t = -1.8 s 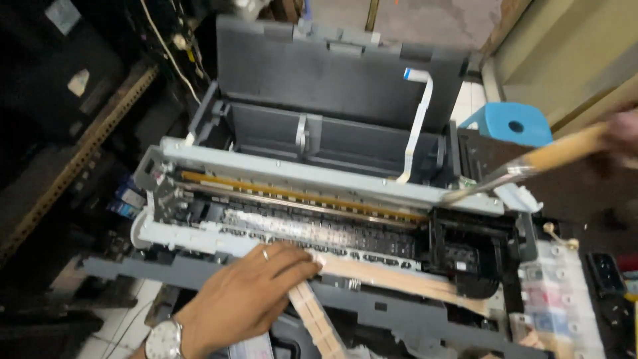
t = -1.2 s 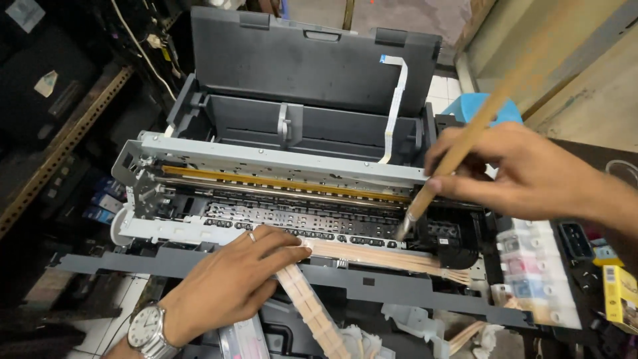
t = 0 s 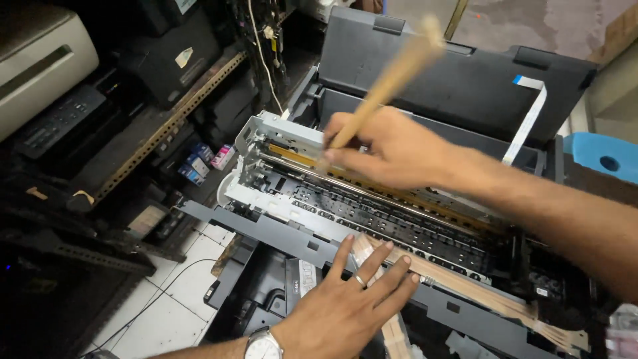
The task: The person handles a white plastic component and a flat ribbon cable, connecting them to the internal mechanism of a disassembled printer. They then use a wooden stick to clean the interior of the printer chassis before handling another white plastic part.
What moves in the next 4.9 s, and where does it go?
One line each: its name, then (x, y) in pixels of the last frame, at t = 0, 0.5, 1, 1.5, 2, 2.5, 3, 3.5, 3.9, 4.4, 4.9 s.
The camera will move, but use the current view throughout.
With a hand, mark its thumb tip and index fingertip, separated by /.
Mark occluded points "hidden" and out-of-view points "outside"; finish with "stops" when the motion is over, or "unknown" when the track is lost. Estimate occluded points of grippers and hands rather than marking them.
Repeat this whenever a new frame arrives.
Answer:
wooden-handled brush: (371, 105) (289, 126) (285, 145) (252, 120) (258, 113) (260, 113) (258, 99) (265, 109) (299, 91) (427, 176) (294, 161)
left hand: (383, 325)/(415, 280) (386, 324)/(415, 279) (388, 326)/(413, 278) (380, 330)/(413, 278) (379, 310)/(412, 277) (403, 324)/(410, 278) (398, 333)/(412, 277) (398, 332)/(415, 277) (382, 317)/(415, 276) (375, 319)/(414, 277) (369, 317)/(412, 275)
right hand: (330, 159)/(333, 162) (306, 177)/(308, 181) (301, 179)/(312, 183) (266, 162)/(270, 159) (236, 156)/(243, 158) (277, 156)/(280, 159) (272, 150)/(275, 152) (254, 146)/(258, 144) (273, 147)/(281, 145) (432, 216)/(435, 200) (323, 198)/(331, 186)

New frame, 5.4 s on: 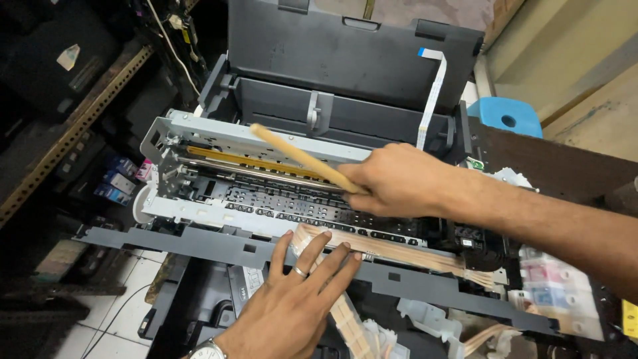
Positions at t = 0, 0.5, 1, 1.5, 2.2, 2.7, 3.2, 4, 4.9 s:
wooden-handled brush: (334, 177) (291, 159) (196, 145) (163, 95) (270, 171) (150, 90) (159, 87) (356, 81) outside
left hand: (328, 302)/(356, 259) (327, 304)/(356, 258) (335, 318)/(359, 257) (335, 304)/(354, 257) (342, 310)/(357, 257) (345, 321)/(358, 257) (347, 318)/(357, 257) (313, 302)/(358, 254) (304, 229)/(295, 174)
right hand: (350, 198)/(354, 185) (320, 188)/(326, 178) (228, 178)/(242, 164) (166, 152)/(186, 148) (283, 201)/(294, 191) (162, 154)/(175, 153) (157, 143)/(164, 139) (232, 121)/(230, 105) outside

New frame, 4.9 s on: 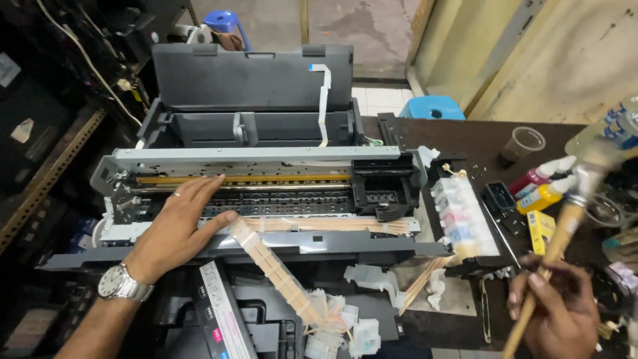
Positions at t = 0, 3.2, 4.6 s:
left hand: (232, 214)/(223, 176) (227, 217)/(232, 194) outside/(287, 351)
right hand: (536, 284)/(549, 269) (487, 245)/(488, 239) (435, 294)/(433, 292)

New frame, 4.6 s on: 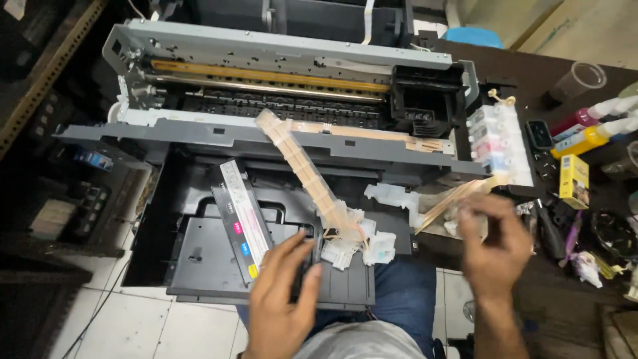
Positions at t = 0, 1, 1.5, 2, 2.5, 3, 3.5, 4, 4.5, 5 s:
white plastic tube bracket: (395, 198) (411, 206) (431, 194) (436, 152) (427, 145) (438, 129) (449, 126) (464, 122) (465, 127) (480, 115)
short bundle of peach ink tubes: (452, 199) (452, 199) (452, 199) (452, 199) (452, 199) (452, 199) (445, 202) (486, 198) (497, 188) (527, 170)
left hand: (317, 268)/(313, 243) (347, 279)/(347, 261) (420, 208)/(439, 169) (427, 171)/(435, 132) (420, 165)/(427, 125) (426, 151)/(432, 111) (443, 146)/(452, 110) (463, 141)/(464, 105) (466, 146)/(466, 109) (488, 134)/(468, 104)
right hand: (467, 210)/(465, 207) (428, 226)/(435, 200) (442, 216)/(462, 186) (445, 221)/(457, 206) (462, 228)/(485, 208) (448, 221)/(450, 203) (437, 223)/(429, 202) (460, 216)/(470, 199) (472, 204)/(476, 182) (504, 186)/(508, 162)

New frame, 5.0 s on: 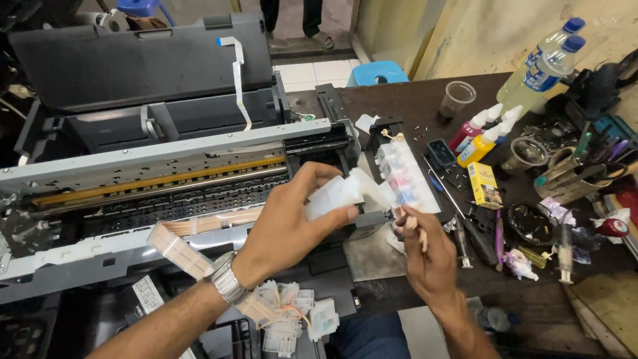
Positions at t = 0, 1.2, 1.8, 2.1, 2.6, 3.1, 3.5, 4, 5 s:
white plastic tube bracket: (346, 193) (359, 177) (365, 184) (357, 182) (351, 177) (344, 177) stops
short bundle of peach ink tubes: (412, 223) (396, 183) (402, 191) (397, 186) (384, 203) (369, 205) (353, 193) (354, 184) (360, 180)
left hand: (356, 210)/(340, 179) (378, 189)/(344, 150) (380, 210)/(382, 155) (376, 201)/(366, 161) (369, 190)/(355, 160) (361, 187)/(351, 163) (357, 183)/(350, 163) (357, 180)/(350, 162) (359, 184)/(351, 160)
right hand: (408, 233)/(405, 208) (383, 180)/(378, 180) (381, 182)/(381, 197) (379, 180)/(384, 192) (392, 190)/(398, 173) (387, 198)/(395, 183) (388, 191)/(387, 188) (385, 180)/(384, 175) (383, 176)/(381, 171)

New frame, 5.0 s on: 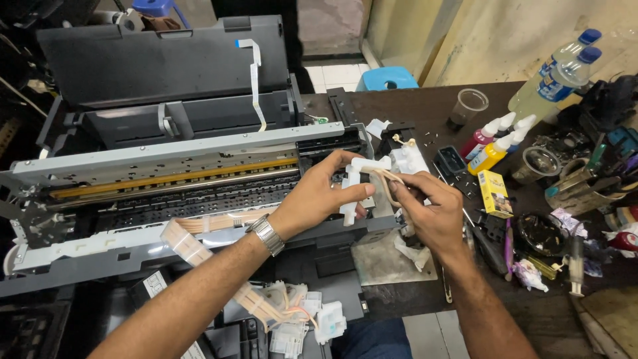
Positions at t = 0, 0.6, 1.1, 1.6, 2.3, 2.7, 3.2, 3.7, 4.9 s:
white plastic tube bracket: (356, 179) (355, 177) (355, 179) (355, 180) (356, 186) (360, 187) (365, 189) (380, 185) (372, 189)
left hand: (372, 189)/(364, 164) (371, 183)/(363, 164) (371, 181)/(364, 166) (371, 185)/(364, 166) (375, 199)/(366, 168) (379, 206)/(369, 167) (382, 213)/(374, 167) (375, 218)/(389, 162) (392, 169)/(403, 170)
right hand: (395, 181)/(394, 176) (393, 182)/(393, 177) (393, 181)/(393, 175) (390, 185)/(389, 177) (390, 183)/(388, 180) (390, 180)/(390, 178) (388, 183)/(391, 179) (388, 194)/(403, 166) (392, 184)/(407, 169)

